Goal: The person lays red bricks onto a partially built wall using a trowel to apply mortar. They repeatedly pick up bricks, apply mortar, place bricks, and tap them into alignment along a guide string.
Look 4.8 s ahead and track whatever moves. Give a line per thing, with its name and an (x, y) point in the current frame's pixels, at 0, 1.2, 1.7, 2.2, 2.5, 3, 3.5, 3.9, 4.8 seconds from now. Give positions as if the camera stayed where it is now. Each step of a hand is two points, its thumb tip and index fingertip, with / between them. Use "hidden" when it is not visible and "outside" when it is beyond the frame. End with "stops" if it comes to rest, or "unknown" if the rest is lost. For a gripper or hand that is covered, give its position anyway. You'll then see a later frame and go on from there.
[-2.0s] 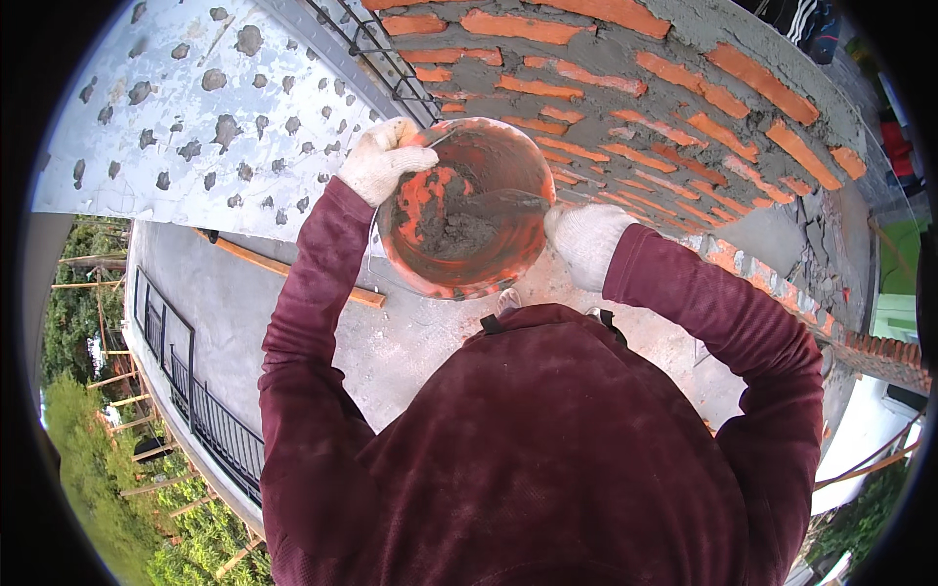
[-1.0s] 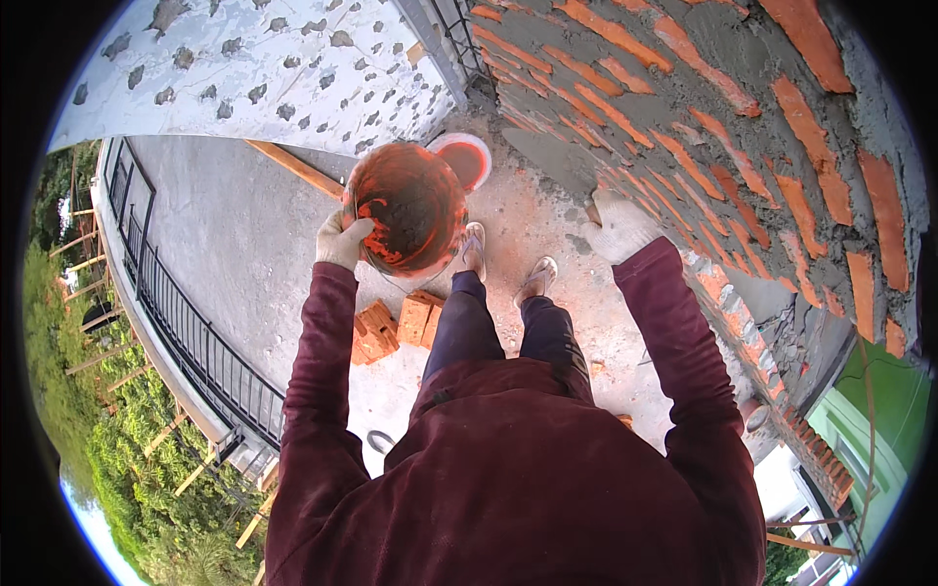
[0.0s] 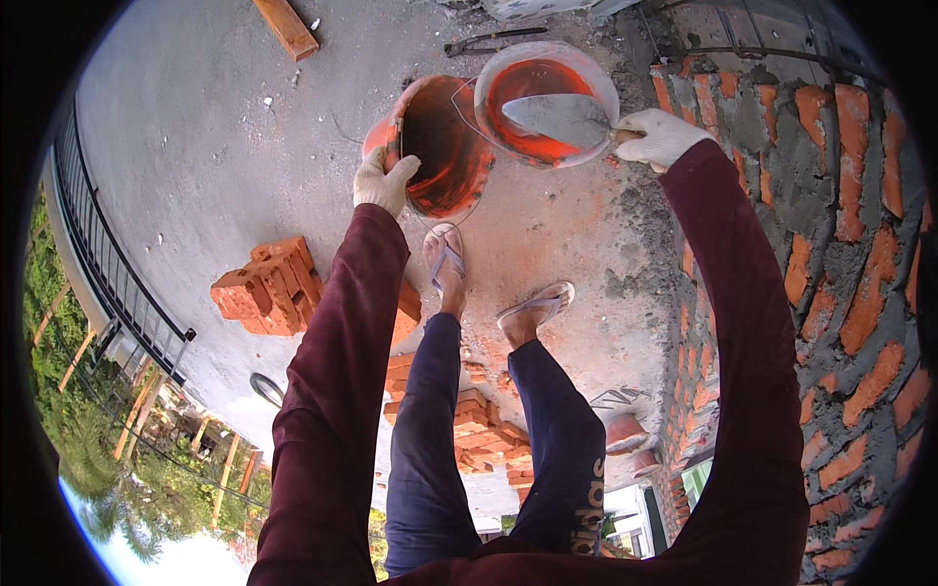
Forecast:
orange bucket with a little mortar: (432, 146) (438, 204) (439, 202) (433, 201) (442, 201) (465, 264) outside hidden hidden
steel trowel with wooden handle: (572, 120) (449, 222) (448, 222) (461, 178) (451, 209) (526, 226) outside hidden hidden
left hand: (415, 158)/(408, 161) (413, 191)/(407, 186) (412, 179)/(409, 178) (414, 175)/(409, 173) (422, 179)/(416, 170) (430, 241)/(423, 231) unknown
right hand: (628, 151)/(625, 139) (478, 260)/(480, 235) (471, 264)/(478, 246) (483, 221)/(488, 211) (462, 253)/(468, 248) (550, 306)/(562, 276) outside unknown

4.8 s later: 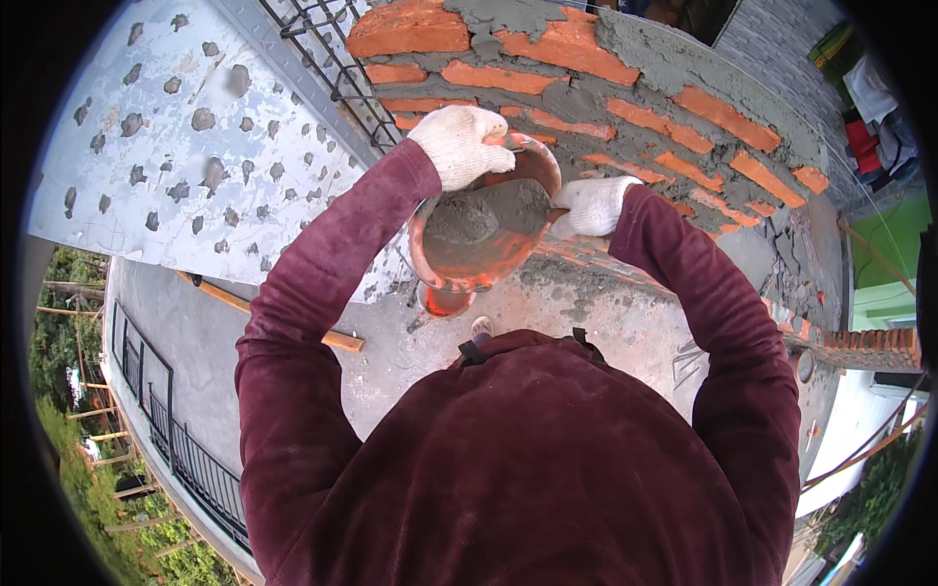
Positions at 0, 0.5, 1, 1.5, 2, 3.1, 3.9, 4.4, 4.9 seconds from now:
orange bucket with a little mortar: (485, 214) (490, 201) (477, 170) (494, 152) (485, 178) (528, 195) (564, 213) (548, 227) (537, 252)
steel trowel with wooden handle: (525, 208) (484, 245) (509, 179) (591, 29) outside (572, 222) (607, 230) (591, 195) (538, 279)
left hand: (510, 161)/(477, 149) (486, 147)/(448, 155) (380, 138)/(393, 147) (401, 118)/(412, 131) (423, 148)/(415, 175) (512, 132)/(479, 139) (555, 134)/(518, 139) (570, 167)/(533, 160) (549, 206)/(518, 203)
right hand: (555, 235)/(558, 228) (532, 267)/(515, 264) (594, 210)/(563, 210) (715, 69)/(688, 89) (724, 71)/(718, 28) (637, 264)/(625, 227) (671, 276)/(660, 234) (646, 273)/(645, 229) (588, 311)/(577, 296)

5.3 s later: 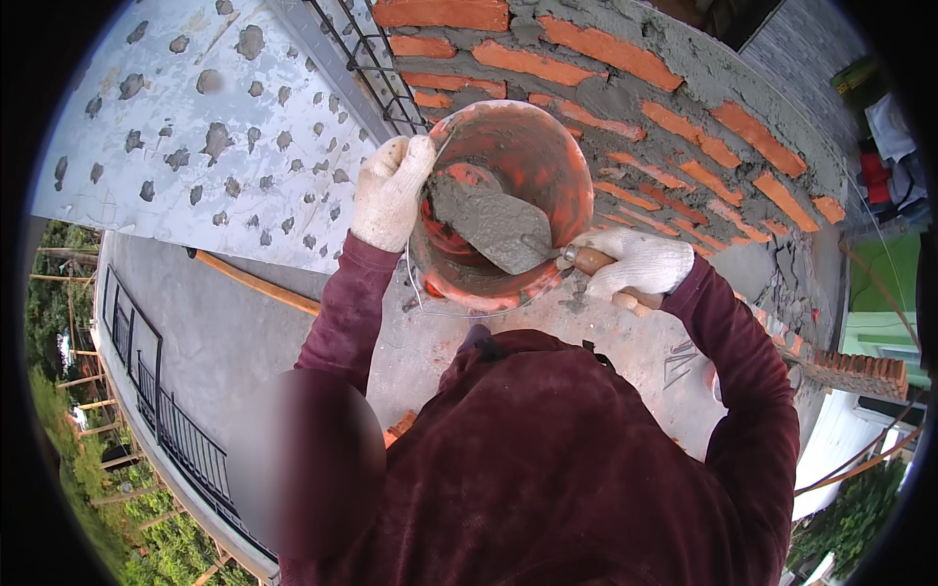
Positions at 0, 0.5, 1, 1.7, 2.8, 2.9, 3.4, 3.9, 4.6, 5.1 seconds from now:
orange bucket with a little mortar: (501, 205) (484, 161) (510, 197) (498, 264) (613, 313) (621, 311) (629, 312) stops
steel trowel with wooden handle: (513, 234) (634, 16) (737, 7) (662, 462) (759, 397) (758, 378) (753, 396) (727, 357) (529, 279) (497, 328)
orange bucket full of mortar: (715, 384) (715, 384) (715, 384) (715, 384) (715, 384) (715, 384) (721, 380) (685, 375) (516, 310) (514, 296)
left hand: (428, 141)/(427, 169) (404, 120)/(419, 129) (475, 167)/(455, 184) (482, 251)/(474, 259) (589, 339)/(585, 337) (601, 335)/(598, 332) (612, 401)/(598, 393) (610, 434)/(575, 421) (577, 417)/(554, 408) (575, 411)/(559, 407)
right hand: (593, 291)/(573, 273) (741, 123)/(713, 104) (778, 137)/(786, 86) (632, 471)/(633, 474) (748, 392)/(741, 392) (749, 372)/(742, 373) (741, 385)/(738, 387) (709, 374)/(706, 371) (526, 312)/(530, 312) (516, 338)/(525, 333)

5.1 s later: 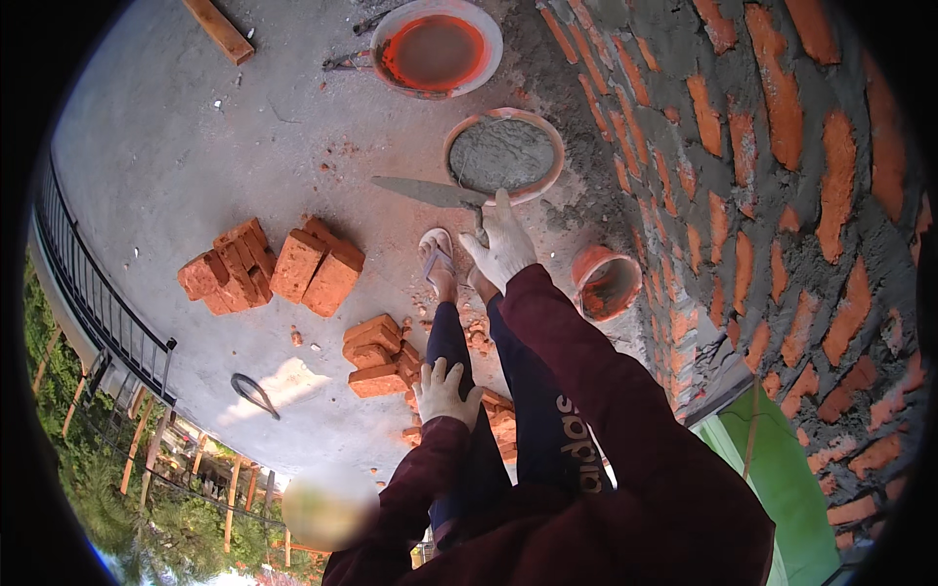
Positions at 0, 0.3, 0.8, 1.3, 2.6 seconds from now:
steel trowel with wooden handle: (447, 195) (560, 161) (508, 167) (489, 165) (745, 365)
left hand: (478, 392)/(457, 366) (465, 389)/(448, 365) (460, 392)/(446, 369) (462, 393)/(449, 370) (333, 250)/(298, 225)
right hand: (466, 235)/(484, 233) (577, 206)/(590, 197) (510, 208)/(514, 206) (502, 208)/(507, 207) (725, 465)/(731, 426)

